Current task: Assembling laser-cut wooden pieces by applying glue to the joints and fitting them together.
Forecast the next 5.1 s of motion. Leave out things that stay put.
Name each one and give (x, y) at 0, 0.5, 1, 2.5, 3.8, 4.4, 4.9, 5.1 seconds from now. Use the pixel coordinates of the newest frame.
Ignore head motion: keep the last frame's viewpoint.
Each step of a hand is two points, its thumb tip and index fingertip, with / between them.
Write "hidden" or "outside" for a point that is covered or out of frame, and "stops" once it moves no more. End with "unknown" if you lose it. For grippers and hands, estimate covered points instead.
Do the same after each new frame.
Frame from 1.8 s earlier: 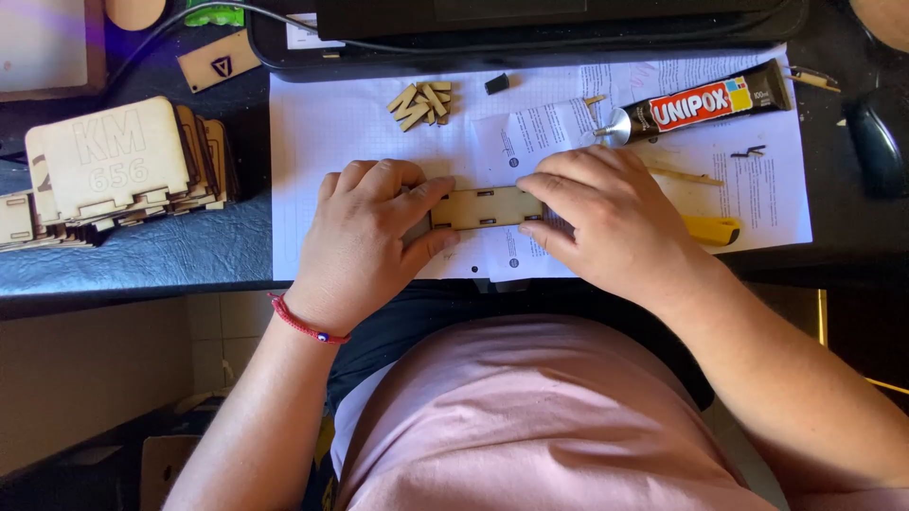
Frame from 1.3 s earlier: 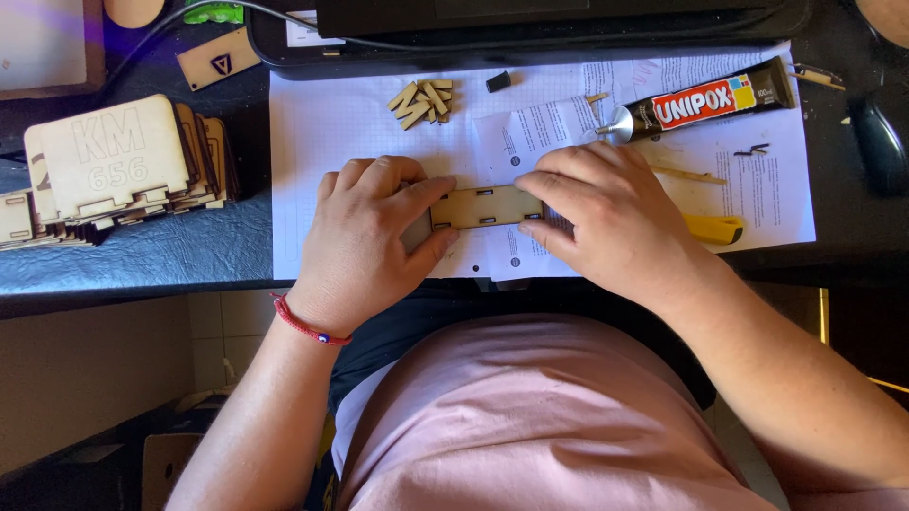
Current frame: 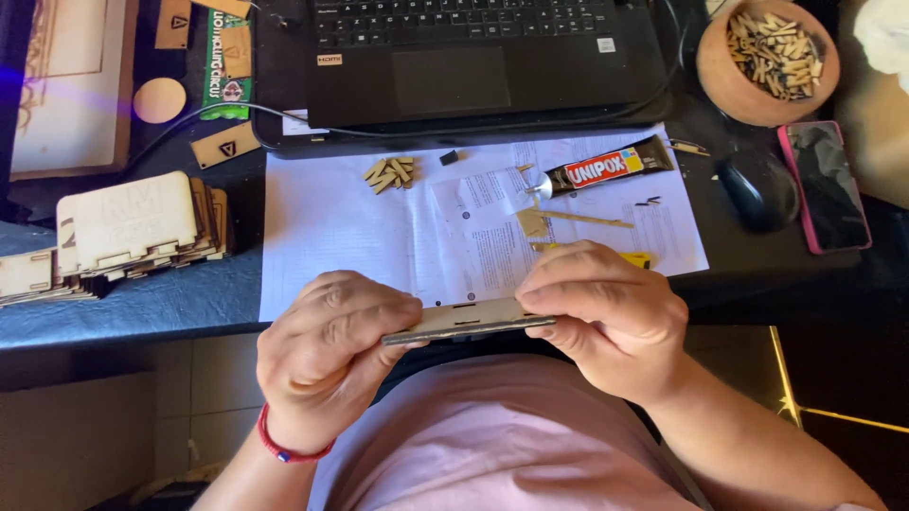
slotted wooden strip stack: (466, 319) (484, 340) (486, 338) (489, 339) (485, 339) (466, 305) stops
left hand: (401, 340)/(410, 316) (418, 361)/(426, 339) (414, 362)/(430, 338) (443, 361)/(436, 337) (434, 359)/(430, 340) (426, 312)/(420, 329) (415, 303)/(413, 265) (415, 300)/(415, 265)
right hand: (535, 328)/(527, 301) (559, 345)/(545, 317) (559, 342)/(549, 319) (553, 343)/(543, 317) (553, 343)/(542, 320) (510, 301)/(513, 294) (514, 297)/(526, 332) (511, 298)/(518, 334)

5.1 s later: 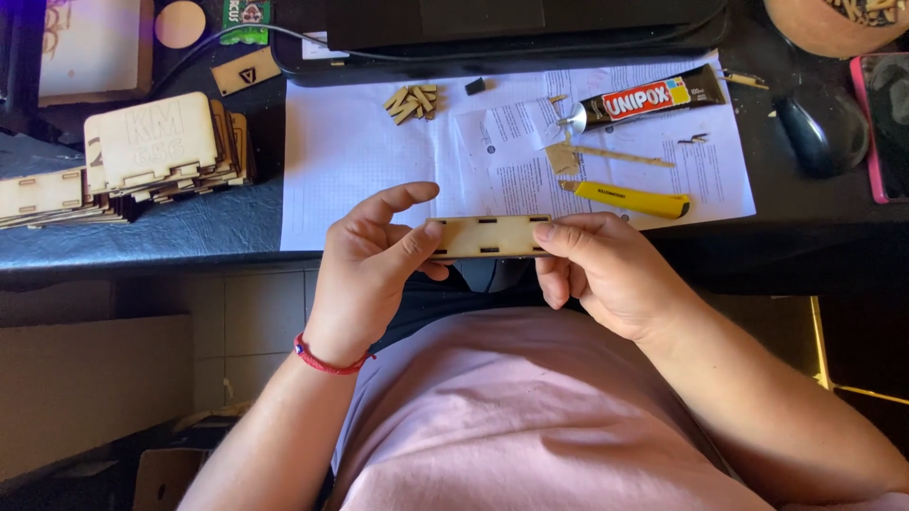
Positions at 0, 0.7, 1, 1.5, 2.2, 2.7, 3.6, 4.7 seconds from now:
slotted wooden strip stack: (489, 237) (498, 245) (501, 259) (513, 271) (513, 277) (511, 300) (515, 327) (515, 330)
left hand: (437, 227)/(437, 195) (442, 238)/(439, 210) (445, 258)/(442, 228) (450, 274)/(447, 273) (463, 288)/(455, 231) (478, 300)/(482, 290) (502, 348)/(501, 320) (500, 355)/(490, 321)
right hand: (537, 232)/(542, 271) (547, 245)/(551, 278) (555, 261)/(557, 293) (560, 280)/(561, 256) (570, 299)/(569, 274) (575, 314)/(563, 289) (546, 340)/(532, 312) (565, 349)/(570, 320)

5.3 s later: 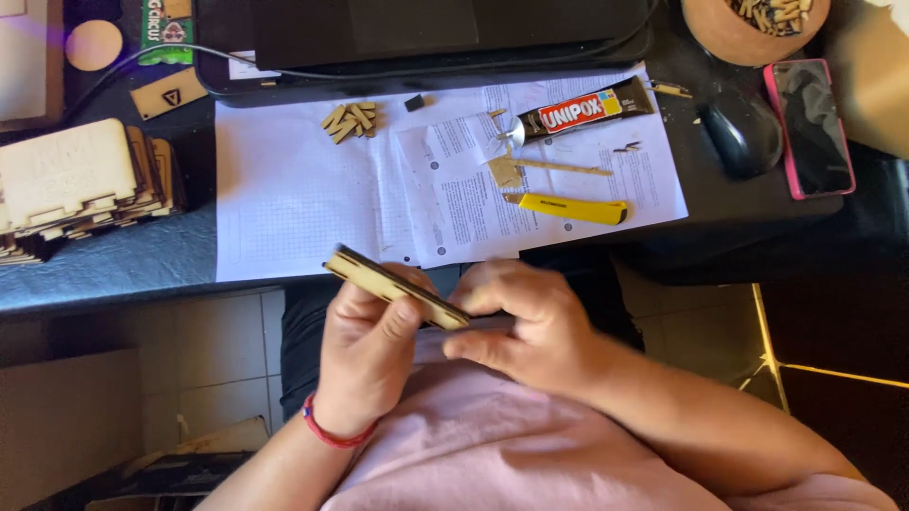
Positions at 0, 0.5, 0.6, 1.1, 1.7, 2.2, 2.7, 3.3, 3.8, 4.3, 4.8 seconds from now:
slotted wooden strip stack: (398, 287) (408, 265) (409, 265) (413, 274) (416, 272) (420, 273) (419, 269) (414, 286) (429, 308) stops
thin wooden glue stick: (564, 168) (547, 170) (544, 164) (526, 162) (531, 134) (552, 110) (568, 114) (455, 309) (462, 270) (449, 265) (464, 256)
left hand: (410, 304)/(414, 285) (405, 272)/(415, 258) (403, 272)/(417, 257) (405, 277)/(420, 274) (404, 270)/(432, 261) (408, 268)/(439, 256) (408, 271)/(423, 266) (397, 285)/(437, 275) (411, 304)/(449, 297) (412, 306)/(445, 309) (415, 306)/(445, 306)
right hand: (448, 351)/(458, 320) (556, 179)/(555, 179) (553, 167)/(556, 175) (545, 165)/(542, 173) (556, 135)/(541, 156) (577, 111)/(572, 129) (589, 123)/(575, 148) (495, 287)/(495, 292) (489, 214)/(491, 248) (477, 206)/(476, 247) (483, 226)/(488, 227)

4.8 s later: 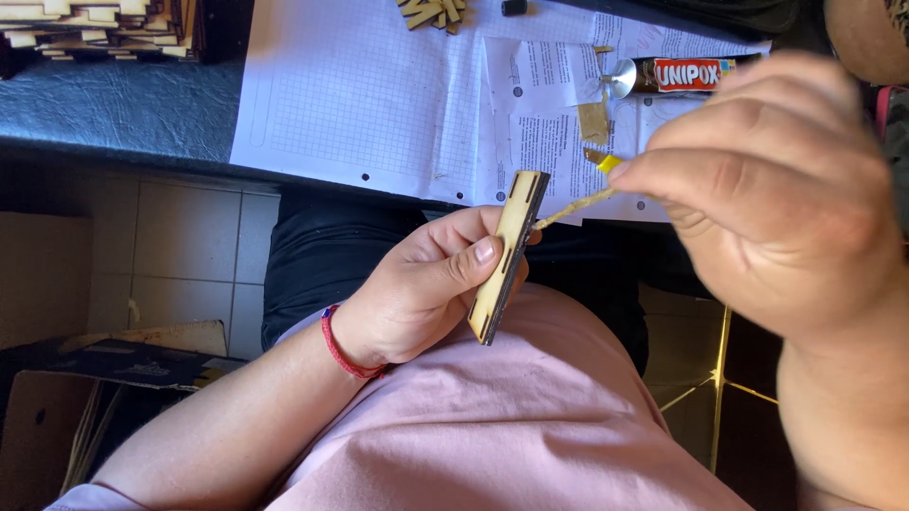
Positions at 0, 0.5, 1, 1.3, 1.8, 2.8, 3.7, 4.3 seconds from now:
thin wooden glue stick: (592, 200) (582, 220) (576, 232) (577, 234) (576, 277) (563, 282) (549, 283) (563, 262)
left hand: (495, 248)/(522, 256) (497, 244)/(522, 248) (496, 240)/(526, 240) (498, 239)/(522, 240) (496, 238)/(518, 234) (498, 231)/(531, 229) (503, 235)/(532, 228) (502, 238)/(534, 235)
right hand: (620, 169)/(618, 173) (602, 213)/(602, 205) (597, 238)/(586, 221) (607, 238)/(591, 224) (605, 267)/(578, 262) (588, 243)/(586, 264) (581, 237)/(559, 269) (608, 206)/(570, 249)

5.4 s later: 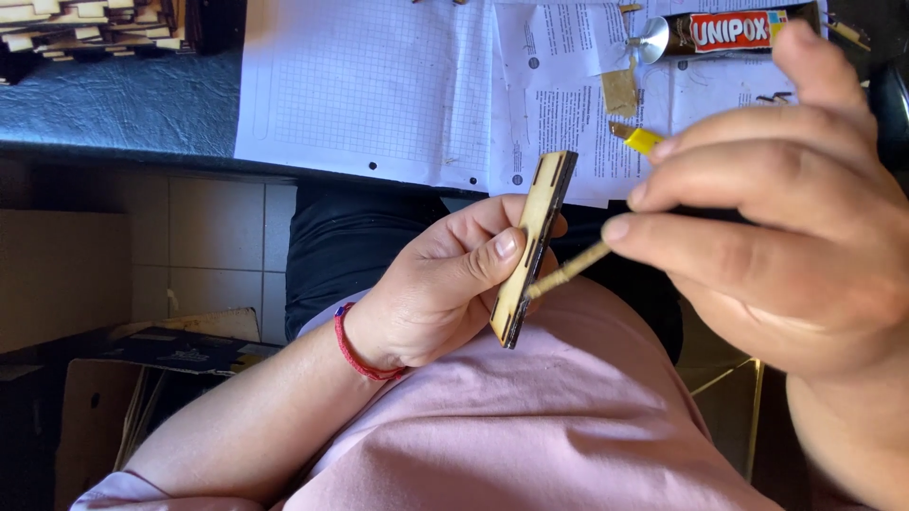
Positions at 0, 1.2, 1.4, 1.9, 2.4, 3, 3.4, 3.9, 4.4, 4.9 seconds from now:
slotted wooden strip stack: (534, 248) (531, 246) (531, 244) (534, 252) (534, 256) (534, 258) (536, 260) (540, 262) stops
thin wooden glue stick: (589, 257) (589, 278) (594, 298) (608, 261) (584, 354) (597, 296) (596, 314) (596, 303) (594, 273) (606, 273)
left hand: (518, 241)/(559, 233) (513, 238)/(557, 230) (513, 236)/(553, 230) (518, 242)/(561, 236) (520, 242)/(568, 240) (519, 248)/(558, 245) (520, 250)/(565, 245) (522, 254)/(561, 248) (520, 257)/(560, 248) (521, 259)/(553, 254)
right hand: (643, 193)/(612, 238) (638, 223)/(611, 266) (645, 247)/(620, 278) (649, 227)/(650, 242) (617, 344)/(606, 342) (644, 256)/(622, 281) (637, 274)/(619, 300) (662, 254)/(613, 289) (658, 208)/(612, 258) (656, 226)/(632, 260)

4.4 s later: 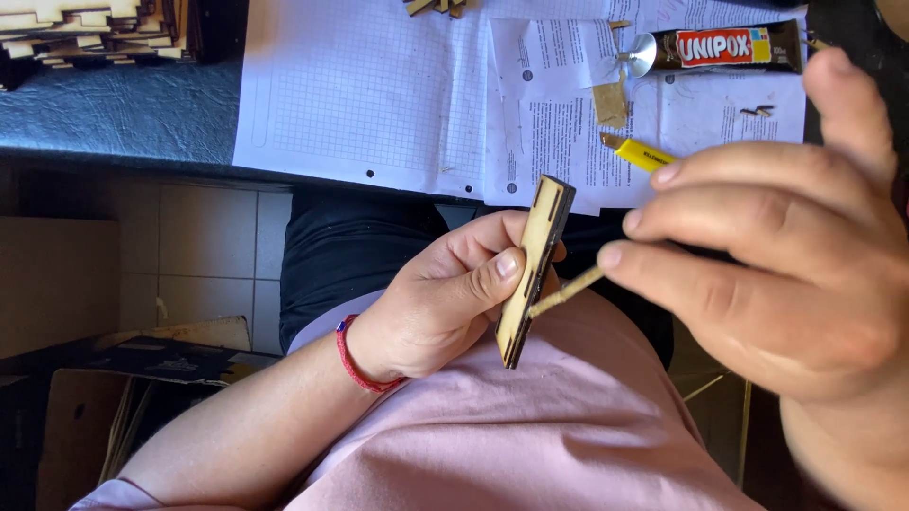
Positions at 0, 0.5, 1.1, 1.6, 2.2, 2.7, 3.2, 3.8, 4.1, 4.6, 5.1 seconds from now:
slotted wooden strip stack: (535, 271) (534, 272) (534, 279) (537, 278) (581, 307) (562, 275) (575, 275) (577, 286) (582, 284) (596, 294) (600, 274)
thin wooden glue stick: (588, 277) (600, 277) (623, 228) (713, 215) (682, 305) (689, 312) (748, 321) (752, 349) (778, 387) (780, 382) (767, 246)
left hand: (517, 262)/(555, 253) (517, 264)/(548, 259) (521, 265)/(547, 273) (524, 269)/(547, 272) (547, 298)/(573, 281) (509, 244)/(561, 242) (498, 292)/(505, 261) (511, 315)/(505, 275) (488, 285)/(509, 249) (516, 292)/(544, 268) (518, 350)/(529, 248)
right hand: (649, 214)/(605, 263) (647, 232)/(624, 264) (652, 191)/(660, 211) (687, 228)/(666, 181) (590, 362)/(572, 266) (588, 310)/(610, 256) (640, 293)/(650, 262) (651, 292)/(656, 262) (650, 324)/(663, 287) (671, 322)/(676, 288) (662, 252)/(654, 230)

